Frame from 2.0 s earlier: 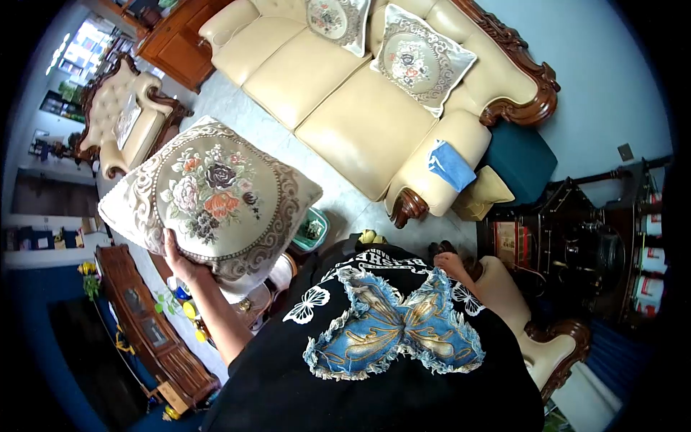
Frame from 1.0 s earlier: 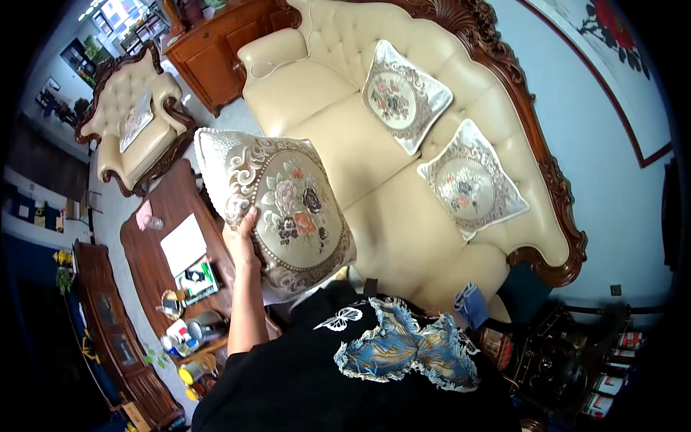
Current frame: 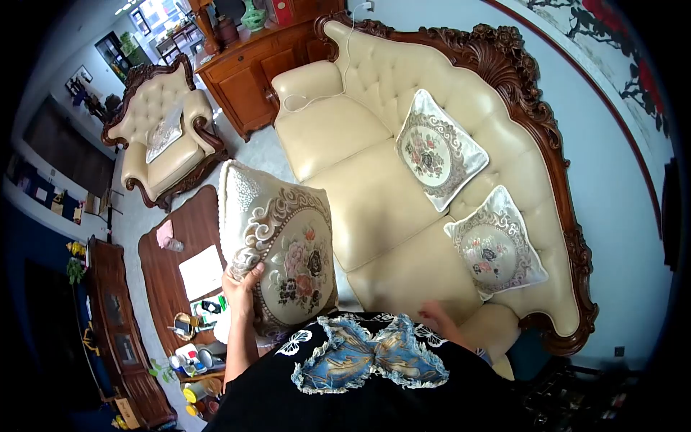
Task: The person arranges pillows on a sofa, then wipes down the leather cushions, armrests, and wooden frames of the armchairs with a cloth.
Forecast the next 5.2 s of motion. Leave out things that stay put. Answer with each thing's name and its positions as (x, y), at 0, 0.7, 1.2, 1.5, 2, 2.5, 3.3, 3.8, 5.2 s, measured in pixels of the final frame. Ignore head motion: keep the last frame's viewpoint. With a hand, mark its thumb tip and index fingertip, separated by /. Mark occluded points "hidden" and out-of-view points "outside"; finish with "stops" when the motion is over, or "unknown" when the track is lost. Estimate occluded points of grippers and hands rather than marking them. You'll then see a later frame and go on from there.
floral embroidered pillow: (281, 251) (237, 154) (232, 106) (233, 96) (288, 71) (318, 67) (344, 57) (349, 53) (359, 68)
left hand: (261, 266)/(253, 256) (184, 164)/(188, 155) (188, 103)/(193, 99) (192, 94)/(195, 91) (241, 69)/(241, 70) (254, 58)/(256, 61) (253, 66)/(254, 67) (270, 61)/(270, 62) (350, 44)/(360, 39)
right hand: (418, 309)/(416, 310) (278, 197)/(284, 178) (257, 138)/(258, 134) (261, 123)/(262, 117) (299, 84)/(310, 81) (328, 65)/(332, 63) (358, 54)/(367, 49) (310, 139)/(307, 137) (245, 148)/(249, 152)

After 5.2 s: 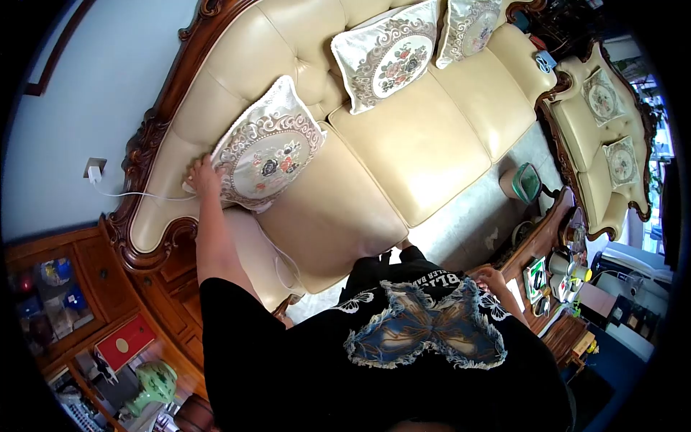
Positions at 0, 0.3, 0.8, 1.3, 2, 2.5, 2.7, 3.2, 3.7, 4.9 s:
floral embroidered pillow: (389, 56) (389, 56) (389, 56) (392, 48) (406, 52) (387, 59) stops
left hand: (221, 171)/(207, 154) (244, 152)/(233, 131) (335, 143)/(335, 126) (384, 46)/(380, 23) (410, 48)/(395, 38) (392, 45)/(395, 22) (391, 72)/(384, 53) (395, 200)/(391, 205) (429, 162)/(423, 163) (483, 19)/(475, 7)
right hand: (480, 277)/(478, 272) (480, 282)/(477, 276) (487, 242)/(483, 241) (530, 209)/(527, 206) (531, 239)/(528, 235) (518, 262)/(516, 259) (523, 257)/(520, 255) (523, 250)/(521, 247) (543, 197)/(539, 195) (562, 220)/(559, 217)

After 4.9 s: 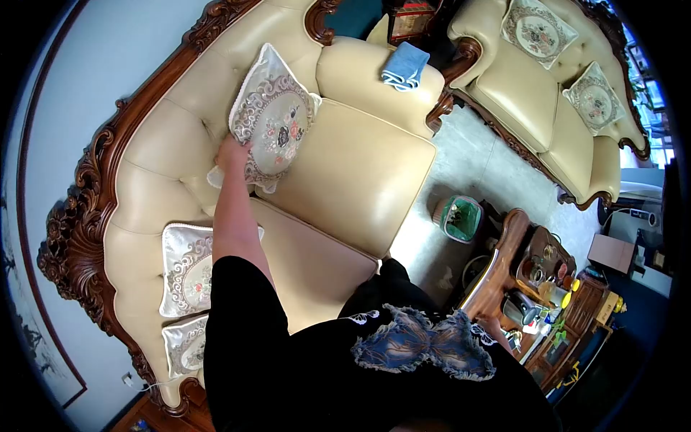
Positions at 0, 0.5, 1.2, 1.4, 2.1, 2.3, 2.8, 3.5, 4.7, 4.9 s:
floral embroidered pillow: (270, 121) (253, 139) (265, 137) stops
blue cloth: (405, 67) (405, 67) (405, 67) (405, 67) (401, 62) (440, 80) (444, 90) (475, 146) (419, 387) (408, 395)
left hand: (250, 144)/(232, 136) (222, 155)/(202, 142) (326, 300)/(311, 290) (336, 308)/(324, 300) (392, 256)/(386, 251) (390, 226)/(387, 223) (405, 183)/(402, 179) (418, 244)/(409, 242) (423, 400)/(414, 391) (413, 410)/(407, 402)
right hand: (474, 320)/(473, 314) (474, 317)/(472, 310) (469, 281)/(464, 279) (470, 229)/(467, 226) (400, 74)/(398, 51) (436, 91)/(441, 66) (447, 92)/(447, 82) (479, 153)/(476, 149) (425, 403)/(407, 404) (395, 419)/(392, 413)

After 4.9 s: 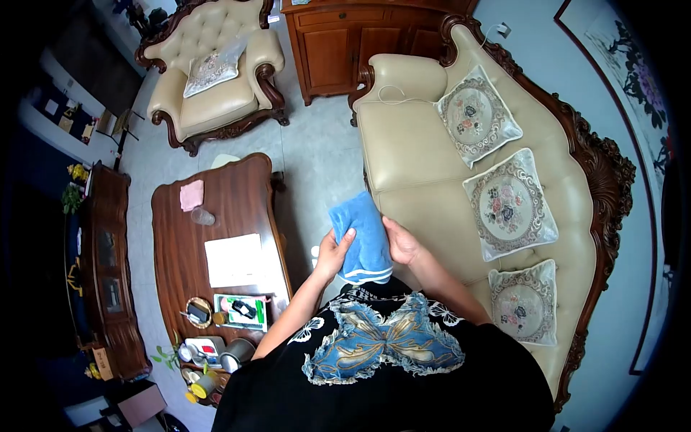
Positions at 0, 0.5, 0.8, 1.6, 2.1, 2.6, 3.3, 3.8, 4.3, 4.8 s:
blue cloth: (362, 238) (354, 141) (343, 108) (342, 55) (405, 57) (353, 58) (370, 54) (352, 82) (286, 53) (245, 87)
left hand: (352, 230)/(356, 228) (347, 123)/(348, 129) (334, 92)/(338, 98) (335, 43)/(336, 47) (317, 33)/(317, 37) (325, 34)/(325, 37) (328, 39)/(327, 41) (312, 54)/(310, 56) (276, 54)/(282, 66) (239, 81)/(245, 86)
right hand: (387, 216)/(368, 206) (366, 128)/(354, 129) (355, 87)/(343, 95) (340, 50)/(347, 53) (407, 56)/(415, 52) (367, 55)/(362, 51) (373, 55)/(372, 50) (359, 75)/(354, 75) (289, 47)/(285, 48) (251, 61)/(247, 70)

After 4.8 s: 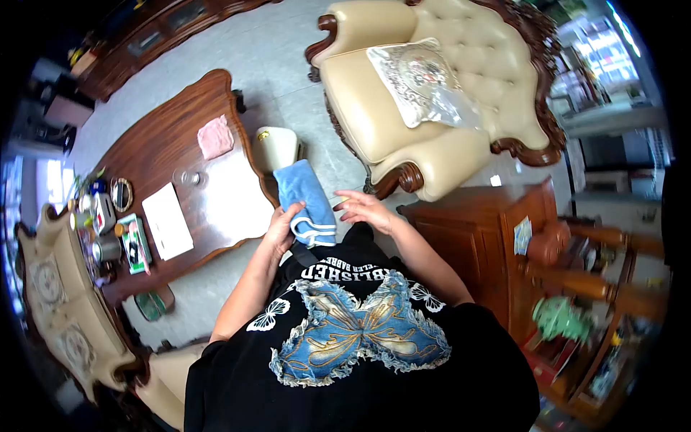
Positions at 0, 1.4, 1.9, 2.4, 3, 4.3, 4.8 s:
blue cloth: (304, 202) (305, 258) (281, 282) (262, 322) (279, 339) (266, 339) (225, 281)
clear plastic bag: (451, 108) (468, 99) (418, 98) (309, 164) (250, 208) (231, 201) (231, 201)
left hand: (300, 203)/(304, 204) (304, 258)/(304, 263) (279, 285)/(279, 283) (256, 325)/(260, 322) (275, 344)/(279, 340) (262, 344)/(267, 338) (216, 284)/(227, 277)
right hand: (346, 205)/(340, 191) (472, 103)/(469, 105) (427, 108)/(426, 103) (324, 164)/(320, 157) (260, 202)/(256, 199) (324, 167)/(321, 163) (405, 185)/(404, 180)

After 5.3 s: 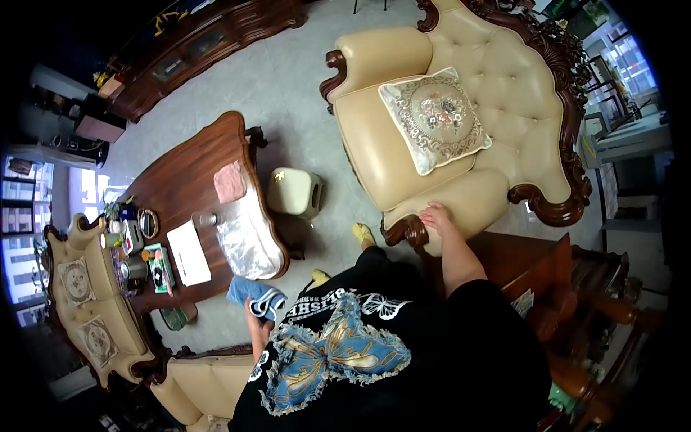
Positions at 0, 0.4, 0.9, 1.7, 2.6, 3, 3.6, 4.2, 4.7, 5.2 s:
blue cloth: (255, 295) (263, 281) (264, 305) (289, 320) (295, 406) (314, 407) (294, 396) (365, 351) (394, 347) (372, 364)
floral embroidered pillow: (435, 119) (435, 119) (437, 110) (436, 153) (266, 408) (270, 423) (251, 409) (273, 407) (335, 419) (382, 410)
left hand: (246, 297)/(258, 297) (253, 278)/(266, 282) (254, 304)/(265, 310) (285, 323)/(289, 323) (301, 416)/(292, 403) (311, 405)/(312, 412) (298, 392)/(286, 401) (369, 349)/(362, 354) (397, 347)/(396, 352) (381, 362)/(377, 367)
right hand: (426, 208)/(427, 203) (428, 173)/(433, 173) (431, 150)/(426, 156) (459, 137)/(457, 132) (294, 396)/(280, 390) (289, 412)/(267, 403) (265, 399)/(227, 378) (278, 408)/(264, 404) outside (312, 347)/(309, 345)

